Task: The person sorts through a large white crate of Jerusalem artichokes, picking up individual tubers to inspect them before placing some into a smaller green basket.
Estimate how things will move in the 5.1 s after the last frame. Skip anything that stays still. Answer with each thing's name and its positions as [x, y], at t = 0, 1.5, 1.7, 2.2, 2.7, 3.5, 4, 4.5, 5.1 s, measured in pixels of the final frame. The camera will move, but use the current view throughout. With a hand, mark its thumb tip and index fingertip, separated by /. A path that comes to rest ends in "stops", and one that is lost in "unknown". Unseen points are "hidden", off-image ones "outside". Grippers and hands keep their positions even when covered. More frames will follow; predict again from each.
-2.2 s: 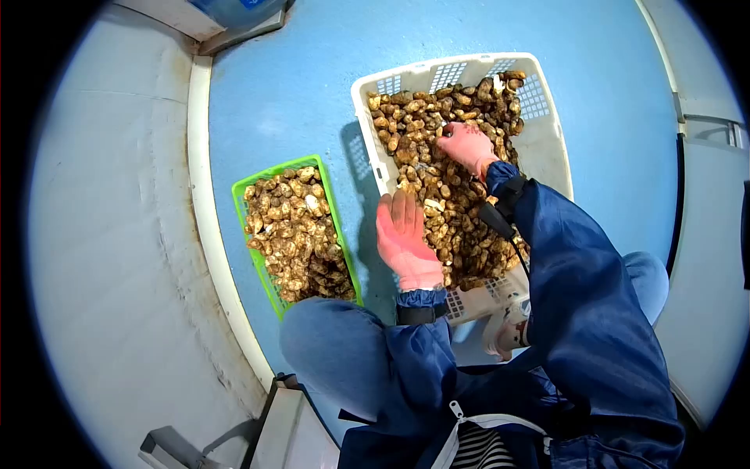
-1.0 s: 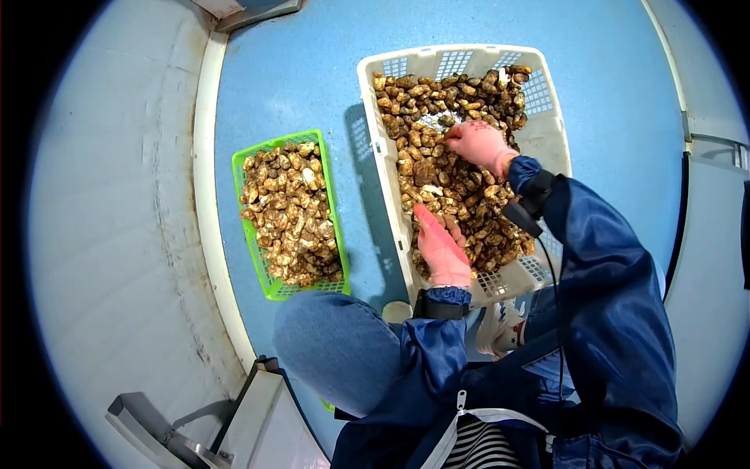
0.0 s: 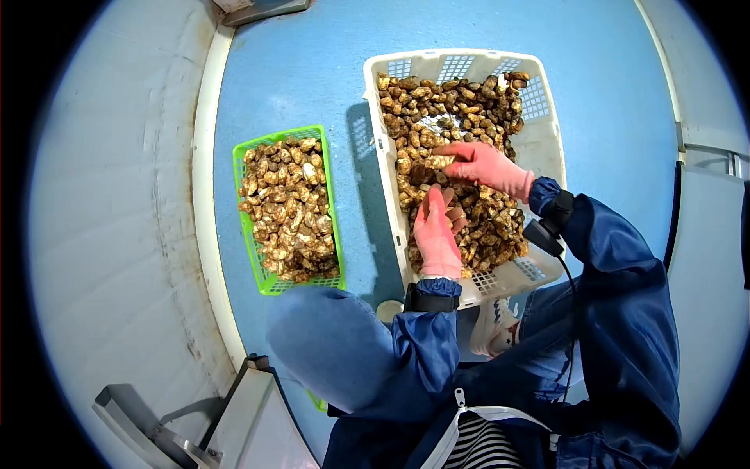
pale knobbly tuber: [439, 161] [448, 202] [452, 202] [443, 213] [443, 220] hidden hidden hidden hidden
small brown tuber: hidden hidden hidden hidden [442, 137] [428, 179] [420, 204] hidden hidden
left hand: [432, 188]/[436, 183] [433, 195]/[442, 179] [441, 198]/[447, 185] [416, 206]/[436, 184] [426, 201]/[437, 207] [448, 216]/[441, 199] [431, 204]/[428, 192] [433, 204]/[436, 193] [440, 204]/[440, 195]
right hand: [448, 168]/[437, 152] [444, 137]/[444, 137] [437, 147]/[439, 141] [438, 158]/[439, 144] [452, 127]/[435, 130] [424, 131]/[423, 127] [426, 161]/[428, 171] [423, 135]/[430, 150] [435, 131]/[431, 127]

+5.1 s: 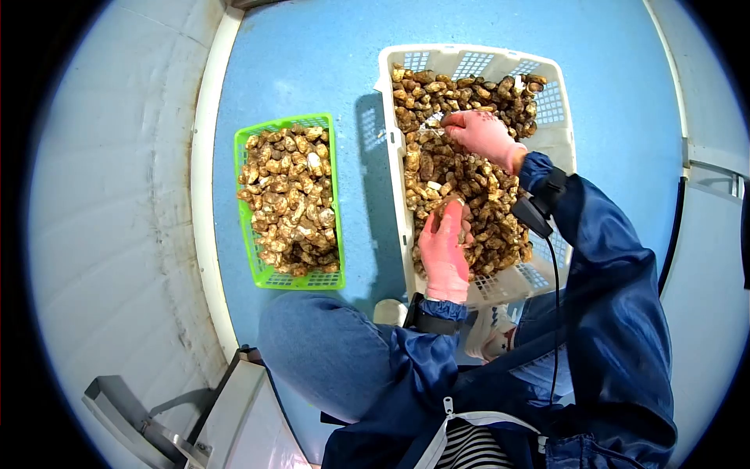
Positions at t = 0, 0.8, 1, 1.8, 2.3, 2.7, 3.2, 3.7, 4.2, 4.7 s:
small tan tuber: hidden hidden hidden hidden [437, 200] [444, 204] [452, 210] hidden hidden hidden
left hand: [452, 205]/[451, 195] [294, 245]/[304, 222] [424, 197]/[413, 180] [427, 205]/[436, 196] [429, 204]/[428, 195] [441, 210]/[443, 196] [440, 202]/[444, 191] [435, 200]/[448, 203] [468, 210]/[469, 205] [463, 210]/[466, 196]
right hand: [449, 129]/[444, 124] [463, 120]/[460, 129] [458, 163]/[453, 171] [459, 174]/[465, 170] [449, 198]/[446, 196] [450, 146]/[454, 132] [451, 155]/[443, 146] [444, 162]/[445, 157] [471, 135]/[473, 123] [490, 192]/[484, 188]

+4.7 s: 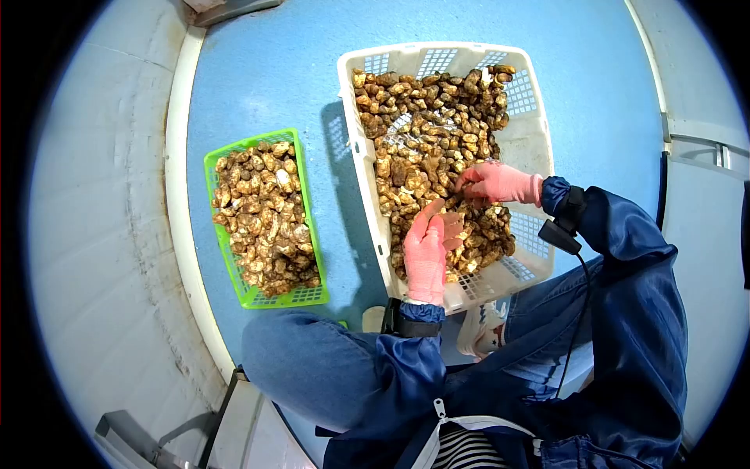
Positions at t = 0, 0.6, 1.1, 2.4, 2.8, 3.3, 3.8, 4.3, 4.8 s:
small tan tuber: hidden hidden [429, 213] [415, 207] [417, 221] [429, 228] [442, 235] stops
long tan tuber: hidden hidden hidden hidden hidden hidden hidden [449, 162] [449, 214]
left hand: [436, 214]/[439, 198] [427, 207]/[428, 200] [438, 208]/[433, 197] [422, 205]/[410, 191] [402, 211]/[405, 203] [427, 203]/[432, 196] [426, 206]/[440, 203] [437, 205]/[440, 197] [436, 208]/[432, 195]
right hand: [464, 191]/[458, 187] [457, 142]/[463, 140] [465, 135]/[473, 133] [437, 151]/[438, 149] [436, 157]/[444, 138] [448, 158]/[445, 156] [461, 108]/[453, 103] [452, 138]/[442, 148] [459, 99]/[449, 86]

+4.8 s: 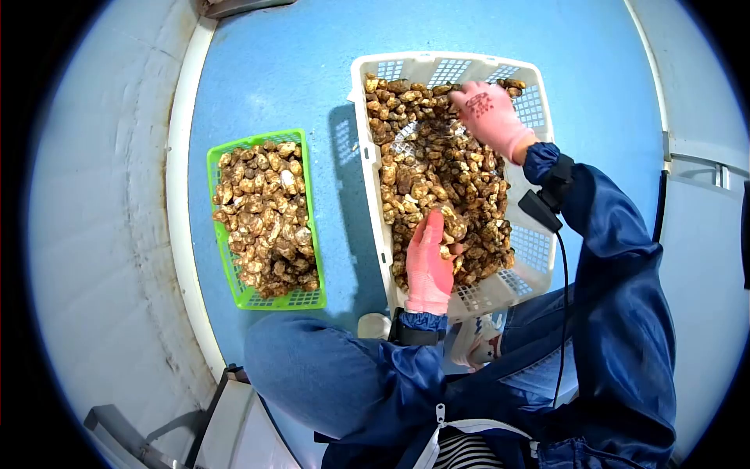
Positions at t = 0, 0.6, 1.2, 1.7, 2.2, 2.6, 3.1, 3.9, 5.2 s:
large dark brown tuber: hidden [450, 159] [457, 174] [467, 172] [436, 200] [395, 185] [411, 182] [169, 289] hidden
left hand: [443, 219]/[439, 206] [426, 217]/[429, 199] [419, 222]/[415, 213] [436, 196]/[447, 189] [409, 170]/[431, 167] [361, 170]/[384, 142] [385, 167]/[406, 156] [116, 248]/[156, 266] [438, 188]/[442, 185]
right hand: [469, 111]/[460, 97] [458, 145]/[437, 144] [457, 149]/[437, 164] [474, 150]/[455, 161] [487, 125]/[478, 124] [486, 101]/[501, 78] [468, 221]/[463, 222] [491, 155]/[491, 157] [453, 161]/[451, 166]

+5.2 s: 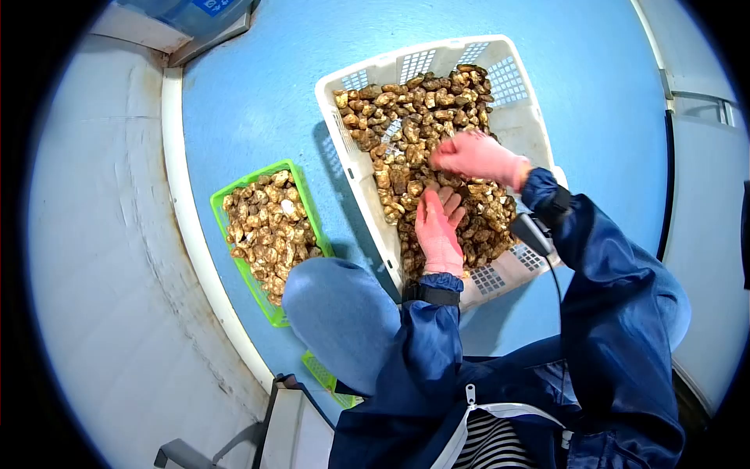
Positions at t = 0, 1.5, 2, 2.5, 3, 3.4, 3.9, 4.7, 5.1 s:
oblong golden tuber: hidden hidden [441, 209] [450, 218] [450, 217] [431, 208] [430, 208] [419, 225] [425, 222]
small mottled tuber: hidden hidden hidden hidden [407, 153] [436, 129] [439, 128] hidden hidden
left hand: [428, 188]/[434, 181] [420, 178]/[431, 175] [418, 190]/[423, 188] [429, 192]/[437, 191] [429, 196]/[427, 180] [450, 200]/[426, 172] [401, 198]/[420, 186] [403, 213]/[396, 203] [410, 211]/[407, 200]
right hand: [437, 159]/[438, 162] [441, 145]/[441, 145] [425, 131]/[438, 131] [437, 172]/[420, 177] [411, 156]/[406, 143] [442, 121]/[418, 122] [445, 107]/[417, 122] [452, 167]/[449, 149] [419, 154]/[416, 128]

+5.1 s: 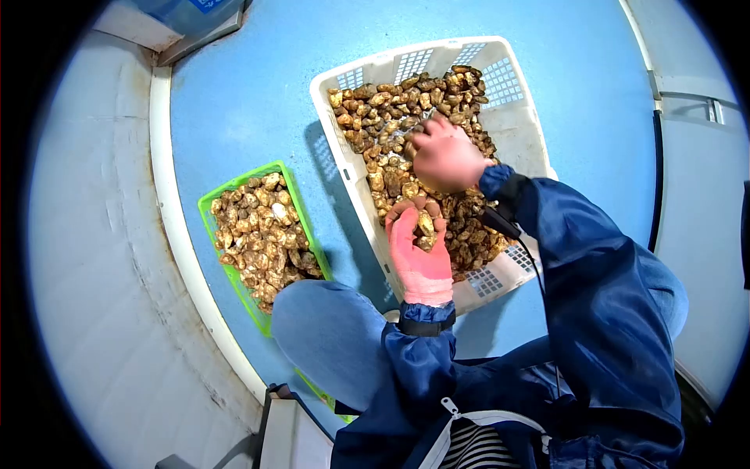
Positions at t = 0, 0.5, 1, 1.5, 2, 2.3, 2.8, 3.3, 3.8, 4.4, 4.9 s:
oblong golden tuber: [425, 224] [432, 225] [438, 225] [435, 215] [367, 291] [218, 335] [275, 334] hidden hidden hidden hidden
knobbly brown tuber: hidden hidden hidden [423, 156] [372, 243] [203, 300] hidden hidden hidden hidden hidden
pale rounded tuber: hidden hidden hidden hidden hidden hidden hidden [430, 174] [419, 211] [413, 220] [423, 233]
left hand: [410, 212]/[406, 201] [417, 205]/[416, 197] [411, 198]/[425, 199] [409, 185]/[417, 177] [314, 259]/[346, 215] [179, 315]/[194, 298] [255, 310]/[258, 300] [389, 226]/[382, 192] [410, 218]/[407, 196] [399, 208]/[410, 196] [419, 217]/[429, 200]
right hand: [414, 155]/[411, 129] [418, 102]/[430, 100] [408, 113]/[414, 97] [428, 165]/[412, 149] [478, 97]/[468, 93] [491, 102]/[484, 102] [429, 97]/[444, 91] [444, 167]/[430, 169] [465, 146]/[457, 137] [416, 114]/[415, 102] [409, 117]/[419, 103]

